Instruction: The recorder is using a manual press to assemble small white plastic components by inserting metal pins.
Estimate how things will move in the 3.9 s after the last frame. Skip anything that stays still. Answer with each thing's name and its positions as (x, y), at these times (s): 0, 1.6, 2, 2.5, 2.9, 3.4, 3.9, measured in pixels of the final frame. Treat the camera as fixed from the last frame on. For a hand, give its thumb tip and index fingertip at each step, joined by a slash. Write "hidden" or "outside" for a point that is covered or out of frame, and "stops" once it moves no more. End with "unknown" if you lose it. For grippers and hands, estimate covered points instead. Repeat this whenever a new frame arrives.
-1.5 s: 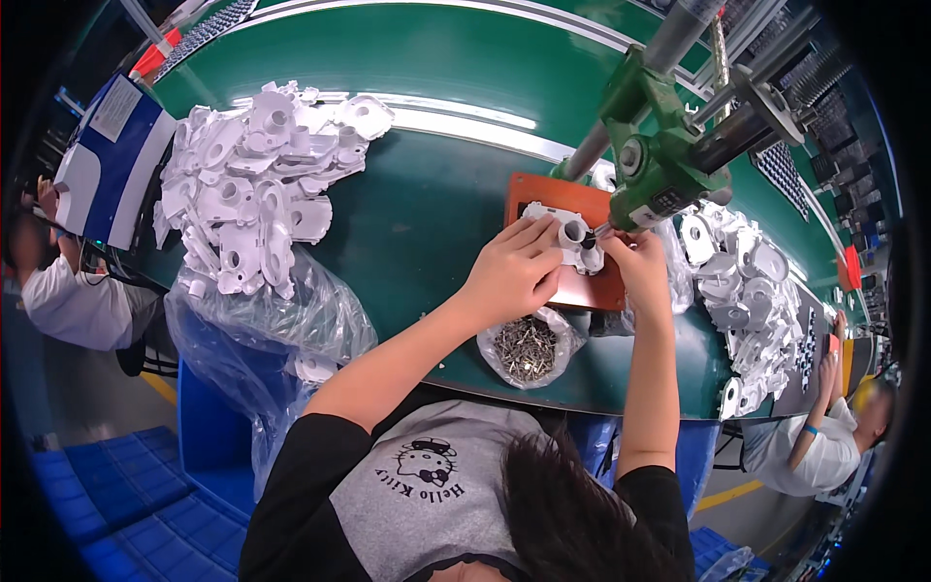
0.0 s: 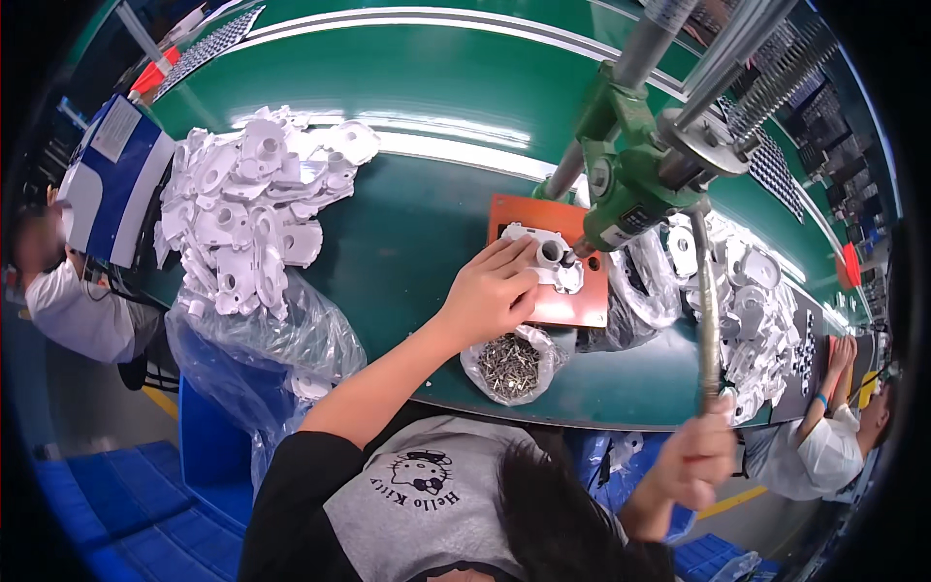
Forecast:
metal press lever with red knob: (707, 313) (693, 43) stops
white plastic housing assembly: (545, 258) (450, 112) stops
white plastic housing with tube: (269, 262) (269, 262) (274, 254) (278, 282) (470, 365) (507, 358) (516, 352)
white plastic plate with pegs: hidden (681, 379) (645, 355) (609, 373) (513, 351) (524, 358) (533, 354)
left hand: (532, 281)/(527, 278) (465, 191)/(448, 158) (283, 300)/(252, 290) (273, 305)/(263, 290) (461, 365)/(466, 337) (494, 352)/(507, 319) (501, 337)/(511, 296)
right hand: (691, 482)/(685, 474) (692, 386)/(696, 376) (676, 360)/(664, 322) (618, 370)/(603, 320) (527, 335)/(522, 292) (529, 339)/(523, 310) (543, 332)/(539, 312)

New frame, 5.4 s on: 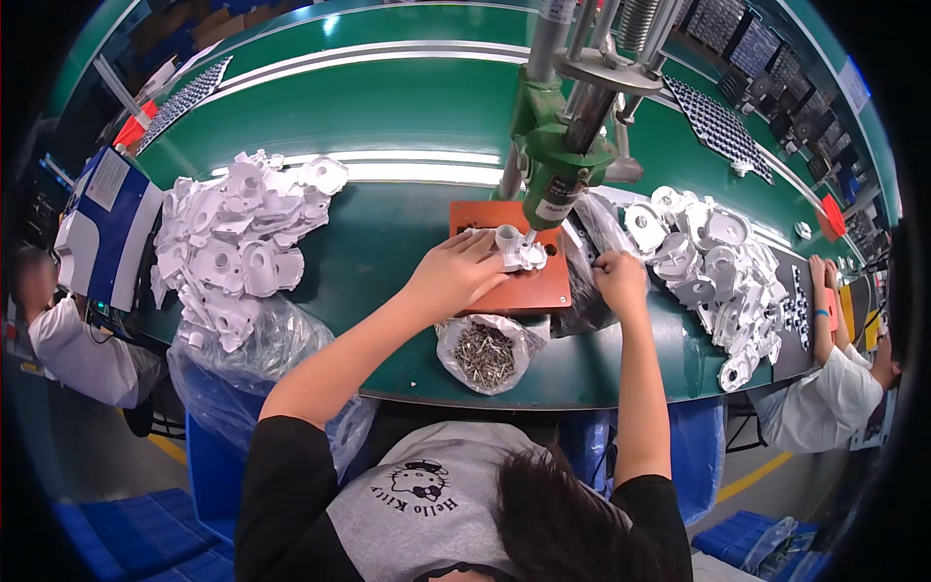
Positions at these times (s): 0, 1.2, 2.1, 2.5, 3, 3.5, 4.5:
white plastic housing with tube: (511, 249) (493, 248) (481, 252) (479, 252) stops
white plastic plate with pegs: (529, 258) (490, 259) (474, 266) (474, 265) (470, 267) (472, 267) (483, 264)
small black gear: (596, 266) (540, 242) (528, 250) stops
left hand: (494, 269)/(492, 256) (514, 310)/(499, 273) (515, 289)/(498, 266) (513, 288)/(499, 264) (511, 286)/(499, 262) (512, 288)/(505, 261) (527, 295)/(517, 258)
right hand: (597, 268)/(600, 265) (536, 240)/(539, 238) (511, 333)/(515, 325) (496, 364)/(498, 356) (526, 317)/(527, 310) (540, 243)/(543, 246) (537, 245)/(538, 234)

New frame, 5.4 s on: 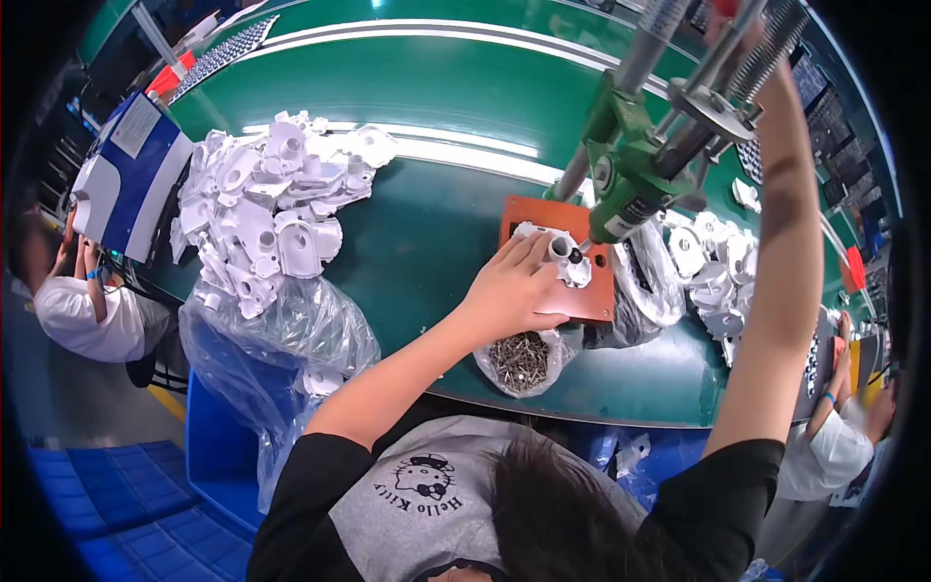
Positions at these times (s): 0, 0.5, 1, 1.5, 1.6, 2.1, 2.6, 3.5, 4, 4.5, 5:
metal press lever with red knob: (720, 87) (686, 302) (696, 101) (676, 49) stops
white plastic housing with tube: (557, 253) (546, 252) (559, 253) (497, 136) (578, 191) stops
white plastic plate with pegs: (575, 271) (593, 273) (643, 300) (516, 143) (498, 105) (498, 105) (498, 105) (498, 105) hidden hidden hidden
white plastic housing with tube: (298, 247) (298, 247) (298, 247) (298, 247) (298, 247) (274, 265) (332, 260) (507, 325) (560, 297) (552, 245) (563, 252)
white plastic plate with pegs: hidden (692, 244) (683, 236) (678, 230) (676, 235) (690, 225) (603, 322) (527, 317) (566, 293) (560, 252) (575, 262)
left hand: (557, 313)/(550, 270) (544, 312)/(536, 263) (542, 260)/(547, 219) (511, 146)/(489, 116) (518, 165)/(495, 129) (285, 247)/(275, 210) (355, 254)/(340, 238) (515, 273)/(496, 286) (540, 320)/(535, 291) (525, 254)/(528, 247) (540, 265)/(545, 256)
right hand: (778, 32)/(755, 35) (659, 448)/(662, 436) (740, 63)/(716, 49) (670, 240)/(679, 221) (671, 247)/(682, 228) (694, 220)/(699, 214) (621, 310)/(633, 277) (538, 315)/(537, 280) (564, 308)/(586, 268) (622, 262)/(625, 262) (634, 251)/(635, 251)

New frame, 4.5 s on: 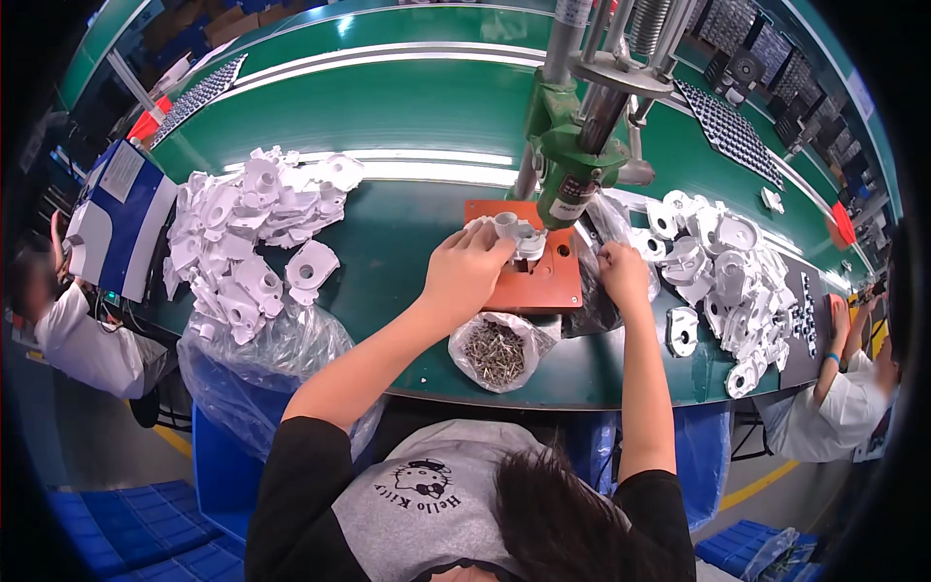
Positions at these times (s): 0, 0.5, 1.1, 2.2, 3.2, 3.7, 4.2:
small black gear: hidden (611, 258) (576, 234) (549, 244) (542, 249) stops
left hand: (497, 253)/(498, 246) (513, 264)/(517, 254) (517, 280)/(512, 264) (526, 300)/(516, 264) (517, 285)/(513, 266) (511, 280)/(512, 265) unknown
right hand: (601, 256)/(604, 255) (611, 242)/(612, 243) (575, 237)/(575, 233) (554, 245)/(555, 237) (543, 314)/(540, 299) (491, 353)/(494, 344) (493, 354)/(492, 335)

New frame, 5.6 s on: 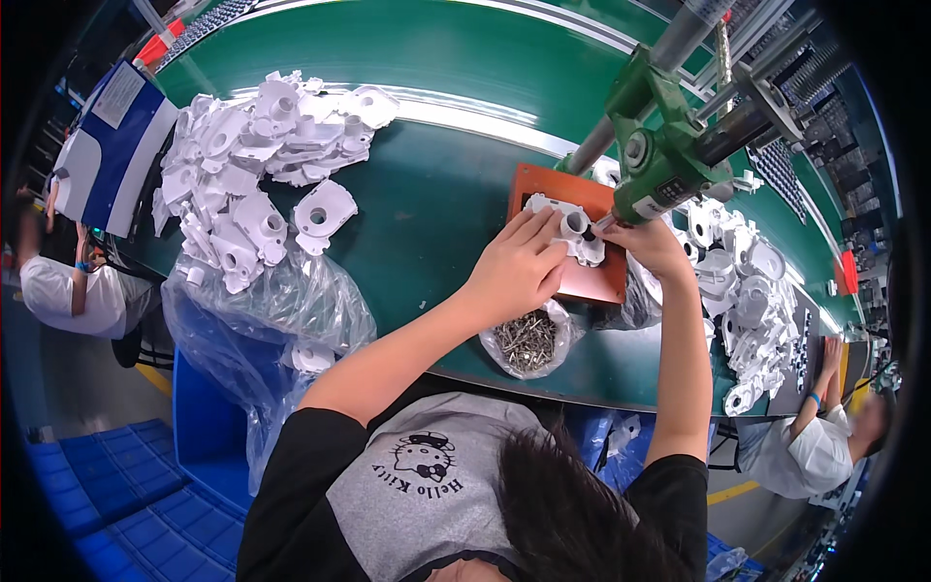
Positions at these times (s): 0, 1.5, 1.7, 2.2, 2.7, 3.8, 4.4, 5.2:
metal press lever with red knob: (723, 52) (816, 253) (785, 124) (728, 43) stops
white plastic housing with tube: (570, 227) (614, 254) (630, 270) (557, 107) (607, 69) stops
white plastic plate with pegs: (588, 250) (623, 274) (637, 285) (555, 113) (606, 73) (606, 73) (606, 73) hidden
white plastic housing with tube: (323, 214) (323, 214) (323, 214) (323, 214) (328, 210) (472, 271) (541, 307) (583, 241)
white plastic plate with pegs: (700, 343) (700, 343) (699, 342) (697, 336) (700, 335) (548, 312) (555, 298) (591, 256)
left hand: (559, 262)/(557, 248) (554, 245)/(562, 203) (559, 231)/(565, 199) (501, 120)/(476, 80) (335, 228)/(315, 189) (464, 266)/(451, 251) (526, 316)/(537, 289) (541, 259)/(556, 246)
right hand: (596, 229)/(602, 224) (844, 320)/(843, 289) (810, 96)/(800, 65) (683, 339)/(705, 332) (690, 346)/(696, 346) (528, 346)/(567, 275) (544, 333)/(568, 273) (646, 256)/(644, 256)

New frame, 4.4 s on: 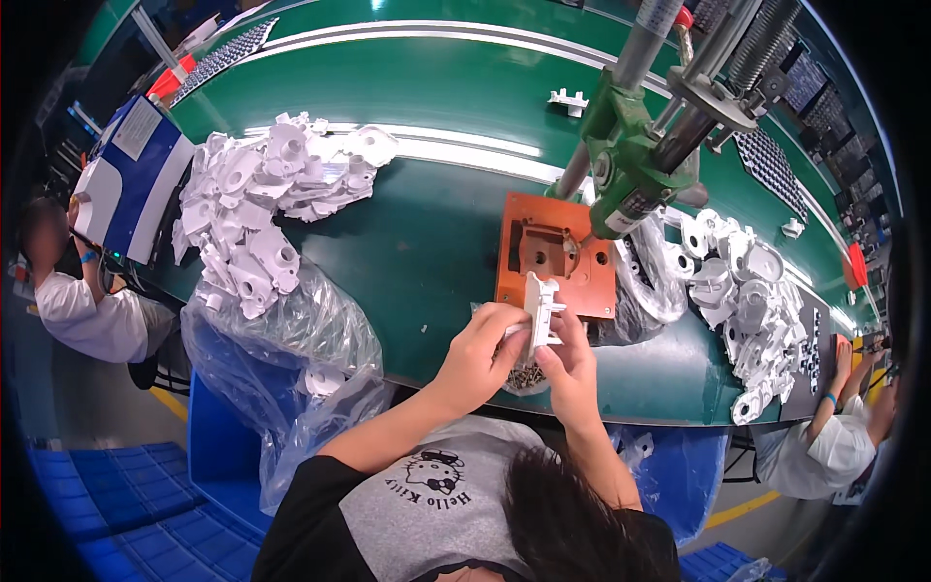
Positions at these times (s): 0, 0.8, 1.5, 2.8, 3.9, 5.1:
metal press lever with red knob: (685, 49) (685, 49) (685, 49) (685, 49) (685, 49) (760, 245)
white plastic housing with tube: (521, 323) (567, 263) (562, 249) hidden (549, 245) (552, 241)
white plastic plate with pegs: (541, 316) (567, 271) (572, 265) hidden (579, 270) (572, 268)
small black gear: hidden (643, 271) (618, 244) (574, 253) stops
left hand: (516, 335)/(524, 308) (529, 281)/(542, 268) (544, 274)/(548, 260) unknown
right hand: (534, 350)/(557, 293) (637, 272)/(637, 272) (625, 253)/(623, 238) (521, 361)/(519, 352) (592, 251)/(590, 242) (805, 220)/(819, 200)

